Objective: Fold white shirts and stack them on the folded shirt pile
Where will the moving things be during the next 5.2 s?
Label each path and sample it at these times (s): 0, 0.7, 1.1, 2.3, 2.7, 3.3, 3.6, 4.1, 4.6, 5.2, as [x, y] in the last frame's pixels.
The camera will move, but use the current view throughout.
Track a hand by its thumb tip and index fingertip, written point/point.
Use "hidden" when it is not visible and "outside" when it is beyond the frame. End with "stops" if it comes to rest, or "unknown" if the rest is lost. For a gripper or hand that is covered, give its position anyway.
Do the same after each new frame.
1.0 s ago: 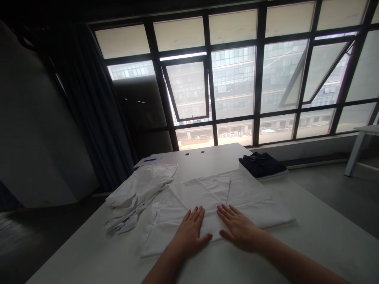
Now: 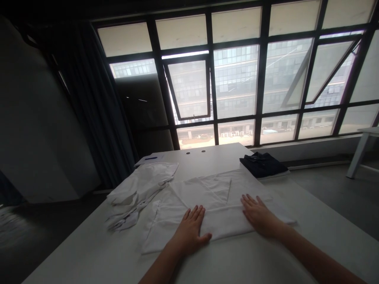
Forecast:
white shirt: [215, 207] [215, 207] [215, 207] [218, 231] [217, 232] [222, 238] stops
left hand: [211, 237]/[206, 209] [201, 223]/[197, 205] [191, 216]/[187, 203] [172, 204]/[170, 201] [173, 196]/[170, 200] [160, 222]/[162, 222] [157, 226]/[162, 225] [202, 228]/[206, 218] [199, 229]/[203, 228] [213, 251]/[209, 219]
right hand: [245, 212]/[239, 202] [236, 216]/[230, 201] [255, 208]/[252, 195] unknown

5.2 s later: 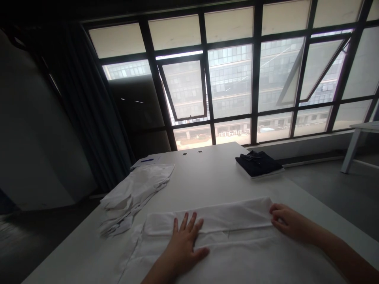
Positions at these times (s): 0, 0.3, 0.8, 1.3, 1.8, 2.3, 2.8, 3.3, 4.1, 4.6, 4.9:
left hand: [207, 253]/[204, 221] [207, 239]/[205, 217] [208, 240]/[210, 221] [208, 240]/[210, 221] [206, 239]/[209, 224] [203, 238]/[206, 231] [205, 236]/[205, 235] [205, 237]/[207, 231] [206, 238]/[208, 215] [207, 239]/[208, 217] [207, 239]/[207, 219]
right hand: [273, 222]/[276, 226] [271, 220]/[263, 208] [252, 226]/[242, 206] [220, 222]/[219, 204] [238, 215]/[237, 201] [265, 201]/[270, 202] [266, 198]/[268, 202] [268, 202]/[273, 210] [241, 210]/[237, 205] [223, 212]/[224, 198] [244, 207]/[246, 195]

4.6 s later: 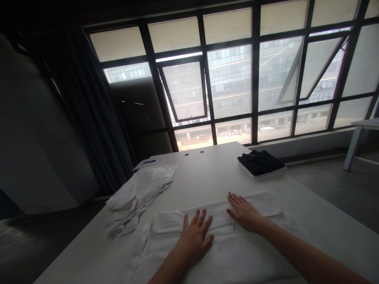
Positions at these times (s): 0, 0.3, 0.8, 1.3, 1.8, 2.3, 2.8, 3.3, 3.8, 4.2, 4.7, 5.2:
left hand: [213, 237]/[213, 216] [213, 238]/[212, 217] [214, 238]/[212, 218] [174, 220]/[177, 213] [155, 218]/[160, 212] [157, 216]/[158, 217] [153, 215]/[155, 215] [180, 233]/[181, 226] [175, 230]/[175, 229] [190, 220]/[189, 212] [189, 218]/[180, 206] [192, 221]/[189, 207]
right hand: [228, 210]/[228, 197] [248, 205]/[249, 194] [227, 207]/[227, 194] [216, 220]/[215, 205] unknown

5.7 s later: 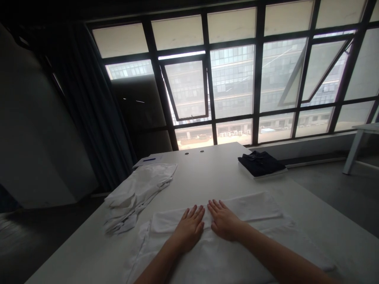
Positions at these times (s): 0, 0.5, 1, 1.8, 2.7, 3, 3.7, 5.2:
white shirt: [218, 239] [218, 239] [218, 239] [221, 237] [220, 228] stops
left hand: [203, 223]/[207, 209] [204, 225]/[200, 208] [190, 229]/[181, 212] [211, 237]/[210, 220] [206, 234]/[209, 220] [203, 230]/[206, 218] [165, 219]/[169, 219] [205, 233]/[208, 216]
right hand: [211, 224]/[207, 205] [219, 215]/[219, 198] [258, 200]/[260, 188] [232, 240]/[228, 219] [237, 216]/[236, 202] [241, 215]/[241, 202] unknown

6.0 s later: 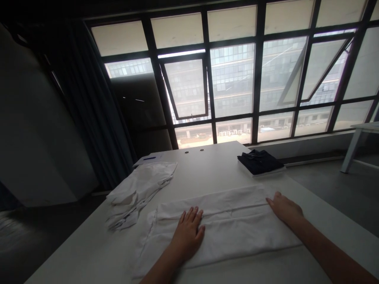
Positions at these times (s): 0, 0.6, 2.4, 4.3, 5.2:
white shirt: [217, 222] [216, 221] hidden [205, 239] [201, 241]
left hand: [203, 228]/[204, 211] [204, 228]/[204, 211] [203, 228]/[204, 212] [212, 203]/[213, 204] [206, 205]/[205, 210]

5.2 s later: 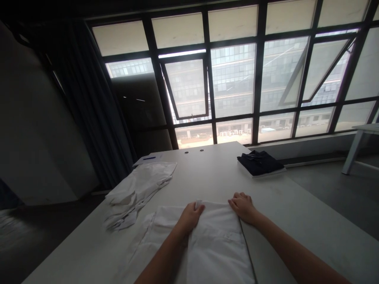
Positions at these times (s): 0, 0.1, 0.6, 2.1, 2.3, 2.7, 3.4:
white shirt: [199, 243] [198, 244] [198, 244] [194, 226] [194, 225] stops
left hand: [204, 206]/[204, 211] [203, 207]/[202, 212] [200, 211]/[200, 201] [224, 240]/[231, 222] [225, 240]/[230, 224] [217, 243]/[218, 242] [215, 237]/[211, 239]
right hand: [229, 200]/[232, 208] [228, 202]/[232, 208] [227, 205]/[232, 204] [229, 197]/[226, 204] [235, 186]/[228, 196] [241, 237]/[232, 224] [257, 233]/[246, 227]

